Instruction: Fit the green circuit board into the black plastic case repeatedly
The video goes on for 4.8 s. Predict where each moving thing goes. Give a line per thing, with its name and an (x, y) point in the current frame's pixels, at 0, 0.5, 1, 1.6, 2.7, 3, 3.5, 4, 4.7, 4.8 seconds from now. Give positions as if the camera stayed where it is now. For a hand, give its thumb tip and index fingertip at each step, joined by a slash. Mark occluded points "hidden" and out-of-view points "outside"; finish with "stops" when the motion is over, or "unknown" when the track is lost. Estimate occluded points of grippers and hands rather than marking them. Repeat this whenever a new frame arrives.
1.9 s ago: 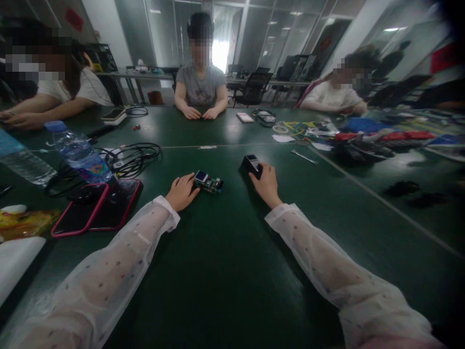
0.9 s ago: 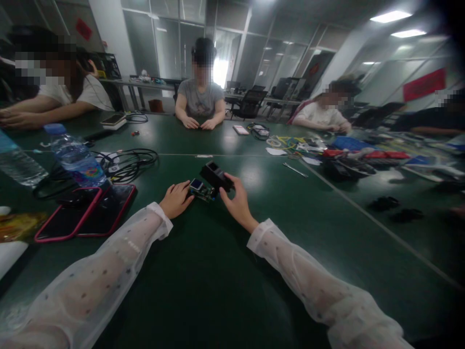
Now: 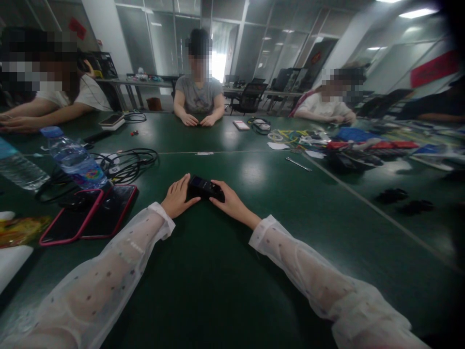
black plastic case: (206, 190) (206, 191) (206, 191) (207, 188) (246, 173) (247, 173) (247, 172) (241, 169) (204, 188) (204, 188)
left hand: (199, 198)/(190, 175) (198, 196)/(190, 178) (198, 196)/(190, 178) (197, 196)/(191, 180) (197, 196)/(193, 184) (197, 196)/(193, 185) (197, 196)/(193, 185) (197, 196)/(193, 185) (198, 197)/(191, 180) (199, 198)/(190, 177)
right hand: (212, 199)/(211, 182) (211, 201)/(210, 183) (211, 200)/(211, 182) (212, 198)/(212, 181) (246, 180)/(253, 171) (245, 180)/(253, 170) (246, 181)/(251, 170) (243, 179)/(247, 166) (213, 198)/(208, 182) (212, 199)/(206, 182)

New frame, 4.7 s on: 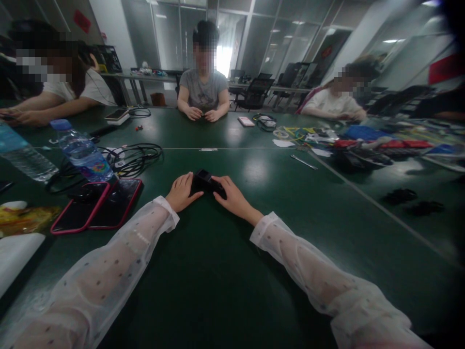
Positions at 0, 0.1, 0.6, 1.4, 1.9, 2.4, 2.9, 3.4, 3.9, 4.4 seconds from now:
black plastic case: (209, 183) (208, 183) (208, 185) (208, 186) (210, 184) (238, 163) (250, 167) (248, 169) stops
right hand: (217, 193)/(212, 177) (216, 194)/(211, 178) (216, 196)/(212, 177) (214, 197)/(213, 178) (215, 197)/(215, 176) (240, 175)/(248, 159) (249, 175)/(257, 164) (247, 177)/(253, 166) stops

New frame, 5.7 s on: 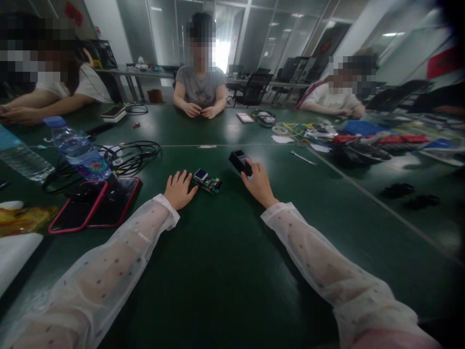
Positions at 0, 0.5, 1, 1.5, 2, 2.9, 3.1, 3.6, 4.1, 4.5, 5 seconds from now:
black plastic case: (240, 162) (210, 174) (207, 182) (208, 182) (207, 182) (207, 182) (207, 181) (207, 180) (207, 181) (207, 181) (235, 157)
right hand: (244, 173)/(246, 159) (219, 187)/(218, 169) (214, 193)/(209, 176) (214, 193)/(209, 176) (213, 194)/(210, 178) (213, 193)/(209, 177) (213, 193)/(210, 176) (213, 193)/(210, 177) (213, 194)/(210, 176) (213, 195)/(210, 177) (237, 174)/(243, 157)

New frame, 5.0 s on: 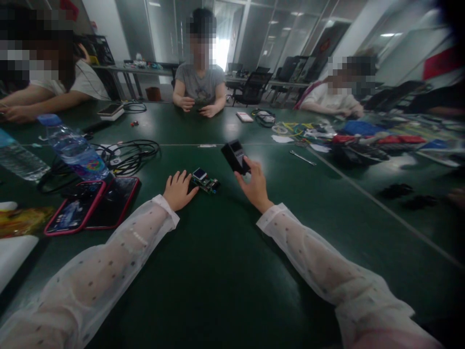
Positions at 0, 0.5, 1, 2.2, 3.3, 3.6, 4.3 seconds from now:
black plastic case: (236, 157) (249, 165) (248, 164) (208, 176) (211, 179) stops
right hand: (238, 174)/(244, 157) (246, 172)/(253, 164) (245, 174)/(252, 164) (215, 190)/(213, 172) stops

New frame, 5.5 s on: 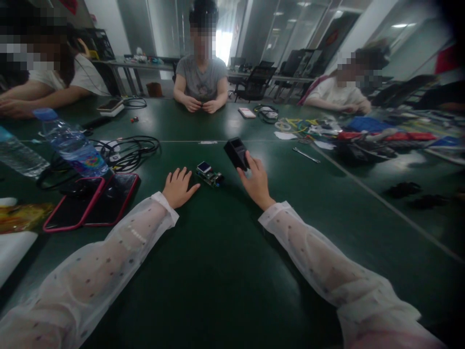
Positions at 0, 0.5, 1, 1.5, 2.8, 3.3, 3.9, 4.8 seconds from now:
black plastic case: (238, 155) (246, 162) (245, 162) (243, 161) (213, 167) (211, 175) stops
right hand: (240, 170)/(246, 151) (246, 170)/(253, 159) (247, 171)/(252, 159) (245, 171)/(250, 158) (222, 179)/(223, 159) (216, 186)/(213, 167) stops

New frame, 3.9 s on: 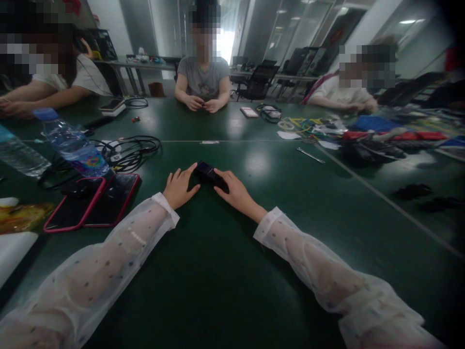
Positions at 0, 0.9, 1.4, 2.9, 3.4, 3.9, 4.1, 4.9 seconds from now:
black plastic case: (212, 176) (211, 176) (210, 177) (212, 176) (211, 176) (245, 155) (244, 159) (238, 163)
left hand: (199, 185)/(195, 163) (199, 185)/(194, 173) (199, 185)/(194, 174) (199, 185)/(192, 163) (199, 185)/(193, 173) stops
right hand: (217, 188)/(214, 170) (218, 188)/(214, 170) (217, 189)/(214, 170) (218, 189)/(215, 170) (218, 189)/(214, 169) (246, 168)/(254, 151) (245, 168)/(253, 155) (240, 174)/(245, 160)

